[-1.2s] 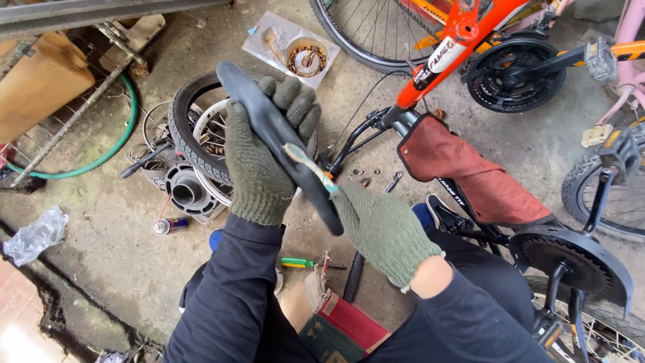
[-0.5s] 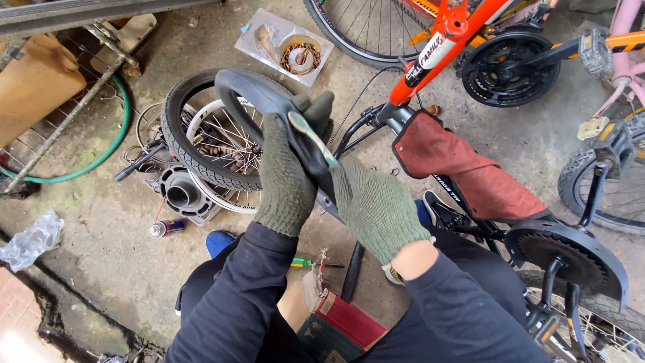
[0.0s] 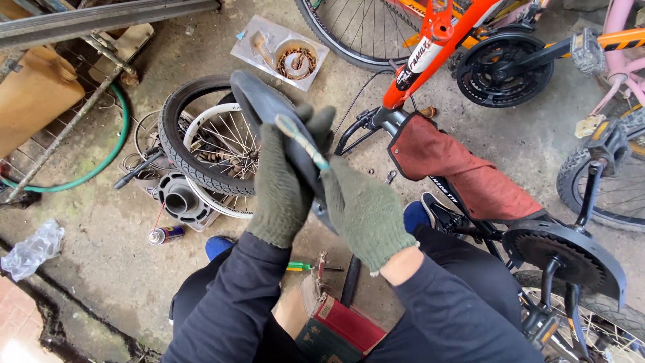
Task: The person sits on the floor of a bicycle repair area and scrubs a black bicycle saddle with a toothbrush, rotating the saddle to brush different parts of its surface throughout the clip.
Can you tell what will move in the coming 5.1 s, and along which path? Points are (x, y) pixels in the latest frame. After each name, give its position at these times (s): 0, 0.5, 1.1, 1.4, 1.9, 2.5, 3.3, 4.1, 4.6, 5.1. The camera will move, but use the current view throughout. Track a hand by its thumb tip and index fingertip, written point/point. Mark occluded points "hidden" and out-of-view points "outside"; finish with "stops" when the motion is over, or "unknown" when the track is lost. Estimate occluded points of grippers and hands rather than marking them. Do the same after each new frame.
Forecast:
black rubber inner tube: (287, 136) (277, 160) (286, 164) (301, 158) (311, 167) (315, 162) (301, 155) (315, 172) (297, 166) (310, 174)
white and teal toothbrush: (310, 150) (301, 192) (307, 175) (320, 152) (326, 169) (329, 149) (334, 172) (345, 144) (336, 174) (377, 120)
left hand: (260, 118)/(299, 106) (235, 105)/(271, 88) (245, 110)/(277, 93) (264, 119)/(301, 105) (278, 110)/(318, 110) (281, 119)/(316, 108) (322, 165)/(309, 106) (333, 190)/(326, 181) (316, 195)/(314, 178) (323, 210)/(322, 195)
right hand: (323, 189)/(331, 162) (311, 216)/(316, 208) (327, 202)/(334, 202) (334, 183)/(339, 181) (325, 208)/(333, 198) (345, 183)/(350, 175) (352, 195)/(355, 191) (360, 173)/(360, 162) (354, 190)/(353, 180) (380, 148)/(378, 143)

